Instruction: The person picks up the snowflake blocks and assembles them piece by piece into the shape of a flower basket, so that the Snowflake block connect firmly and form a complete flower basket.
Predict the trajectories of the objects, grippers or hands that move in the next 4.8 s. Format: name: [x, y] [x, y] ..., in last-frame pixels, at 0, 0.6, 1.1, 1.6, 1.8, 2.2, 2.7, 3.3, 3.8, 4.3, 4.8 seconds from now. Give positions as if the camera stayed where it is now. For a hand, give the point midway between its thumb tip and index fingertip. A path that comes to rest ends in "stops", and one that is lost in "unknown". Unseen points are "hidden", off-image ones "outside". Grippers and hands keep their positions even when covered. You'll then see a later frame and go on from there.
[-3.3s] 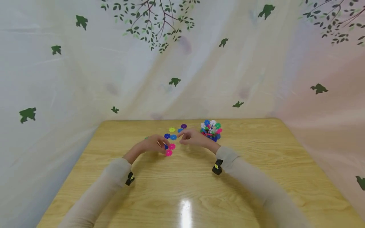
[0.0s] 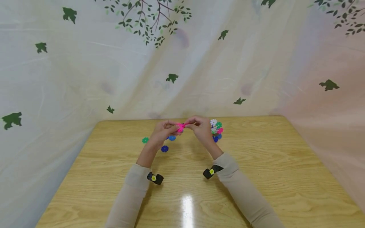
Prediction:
pink snowflake block: [180, 129] [177, 129] [167, 127] [166, 126] [166, 126] [168, 127] [171, 129] [175, 130] [176, 133] [176, 136] [176, 141]
pink snowflake block: [185, 125] [183, 124] [170, 125] [170, 122] [170, 122] [172, 123] [176, 126] [180, 127] [180, 129] [181, 132] hidden
dark blue snowflake block: [165, 149] [165, 149] [165, 149] [164, 148] [169, 149] [181, 145] [184, 126] [185, 125] [184, 127] [184, 129] [180, 131]
left hand: [180, 126] [176, 127] [168, 125] [166, 124] [166, 124] [169, 125] [172, 127] [176, 128] [179, 129] [181, 131] [179, 133]
right hand: [186, 124] [181, 124] [173, 143] [164, 149] [169, 149] [179, 144] [185, 123] [186, 122] [185, 124] [185, 127] [180, 126]

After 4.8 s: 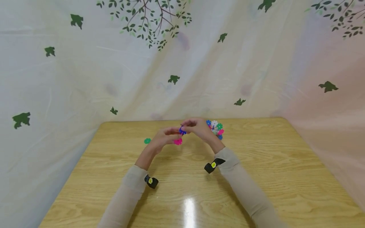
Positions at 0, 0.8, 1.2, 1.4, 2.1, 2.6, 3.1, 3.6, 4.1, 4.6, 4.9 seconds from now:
pink snowflake block: [178, 141] [164, 140] [165, 139] [166, 139] [169, 137] [174, 137] [177, 137] [179, 137] [173, 136] [163, 136] [159, 137]
dark blue snowflake block: [182, 131] [166, 128] [167, 128] [168, 128] [173, 126] [178, 127] [181, 127] [183, 125] [175, 124] [163, 124] [158, 124]
light blue snowflake block: [173, 139] [173, 139] [173, 138] [175, 140] [184, 131] [187, 123] [186, 123] [189, 122] [181, 122] [169, 122] [166, 123]
left hand: [181, 133] [167, 131] [167, 130] [168, 130] [173, 129] [178, 129] [181, 128] [183, 128] [180, 124] [168, 123] [165, 124]
right hand: [182, 126] [175, 138] [173, 139] [175, 141] [185, 130] [186, 122] [187, 122] [188, 121] [181, 122] [178, 128] [179, 132]

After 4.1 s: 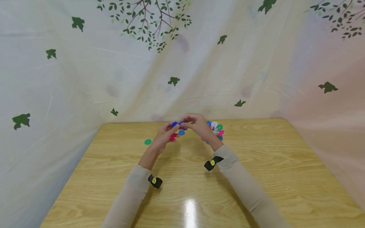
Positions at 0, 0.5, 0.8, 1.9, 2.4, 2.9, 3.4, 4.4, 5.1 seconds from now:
pink snowflake block: [173, 137] [163, 137] [159, 138] [165, 137] [168, 137] [168, 139] [170, 137] stops
dark blue snowflake block: [175, 125] [163, 125] [158, 125] [166, 125] [170, 125] [172, 127] [174, 126] stops
light blue snowflake block: [181, 123] [169, 123] [166, 124] [172, 124] [176, 124] [178, 128] [180, 126] hidden hidden
light blue snowflake block: [181, 133] [181, 133] [181, 132] [184, 126] [184, 123] stops
left hand: [179, 125] [168, 124] [165, 124] [172, 123] [176, 123] [178, 127] [180, 125] stops
right hand: [181, 122] [178, 129] [179, 132] [185, 125] [184, 120] [183, 123] [185, 122] [185, 120] [187, 120]

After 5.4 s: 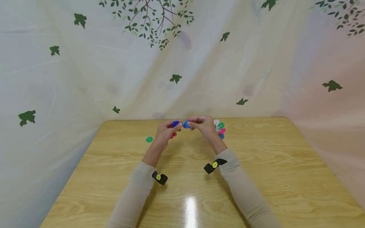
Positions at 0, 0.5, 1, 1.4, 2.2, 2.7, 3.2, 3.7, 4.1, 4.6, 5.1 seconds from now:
pink snowflake block: [173, 136] [170, 138] [163, 140] [156, 141] [157, 142] [165, 142] [168, 141] [169, 140] [171, 140] [172, 139] [173, 142]
dark blue snowflake block: [176, 124] [174, 129] [165, 132] [158, 132] [160, 133] [167, 133] [171, 132] [171, 131] [172, 130] stops
light blue snowflake block: [187, 124] [184, 124] [173, 122] [164, 122] [166, 124] [174, 124] [177, 123] [177, 122] [179, 121] stops
dark blue snowflake block: hidden hidden [169, 135] [169, 135] [173, 139] [183, 137] [184, 122] [183, 121] [184, 120] [185, 119] [187, 119]
left hand: [182, 123] [181, 124] [173, 123] [164, 122] [165, 122] [174, 122] [176, 121] [177, 120] [178, 119] [180, 118] [182, 121]
right hand: [189, 120] [185, 120] [178, 120] [172, 132] [173, 140] [183, 136] [185, 121] stops

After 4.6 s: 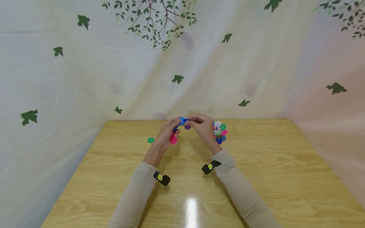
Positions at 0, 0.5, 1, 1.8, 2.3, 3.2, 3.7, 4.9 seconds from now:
pink snowflake block: [173, 139] [175, 142] [169, 144] [161, 144] [160, 145] [166, 144] [172, 143] [174, 144]
dark blue snowflake block: [175, 130] [176, 132] [170, 135] [162, 135] [160, 135] [167, 134] [172, 133] [175, 135]
light blue snowflake block: [182, 121] [183, 121] [174, 123] [165, 124] [165, 125] [172, 124] [178, 123] [178, 124]
dark blue snowflake block: [187, 120] [189, 120] [180, 123] [171, 124] [171, 125] [178, 124] [183, 123] [184, 125]
yellow snowflake block: [175, 131] [175, 131] [175, 131] [175, 131] [175, 131] [189, 133] [191, 122] [189, 123]
left hand: [182, 119] [184, 122] [178, 124] [169, 123] [167, 123] [175, 122] [180, 121] [184, 124]
right hand: [188, 120] [188, 120] [181, 123] [176, 125] [175, 131] [188, 133] [192, 120] [190, 121]

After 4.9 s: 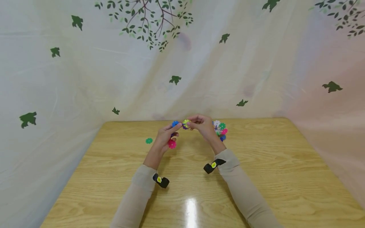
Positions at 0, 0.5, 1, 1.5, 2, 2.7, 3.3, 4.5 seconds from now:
pink snowflake block: [172, 144] [176, 150] [177, 153] [173, 154] [172, 155] [173, 156] [172, 157] [175, 157]
dark blue snowflake block: [173, 135] [174, 140] [172, 144] [168, 146] [166, 146] [166, 148] [165, 148] [168, 148]
light blue snowflake block: hidden [175, 134] [174, 137] [170, 139] [168, 138] [168, 140] stops
light blue snowflake block: [176, 124] [176, 128] [172, 130] [167, 131] [165, 130] hidden hidden hidden
yellow snowflake block: [186, 124] [187, 126] [183, 127] [177, 127] [174, 127] [175, 129] [173, 129] [177, 129]
left hand: [182, 124] [183, 126] [181, 126] [174, 127] [171, 127] [172, 129] [173, 129] [177, 128]
right hand: [188, 121] [188, 122] [185, 122] [185, 125] [185, 126] [186, 133] [184, 130] [183, 128]

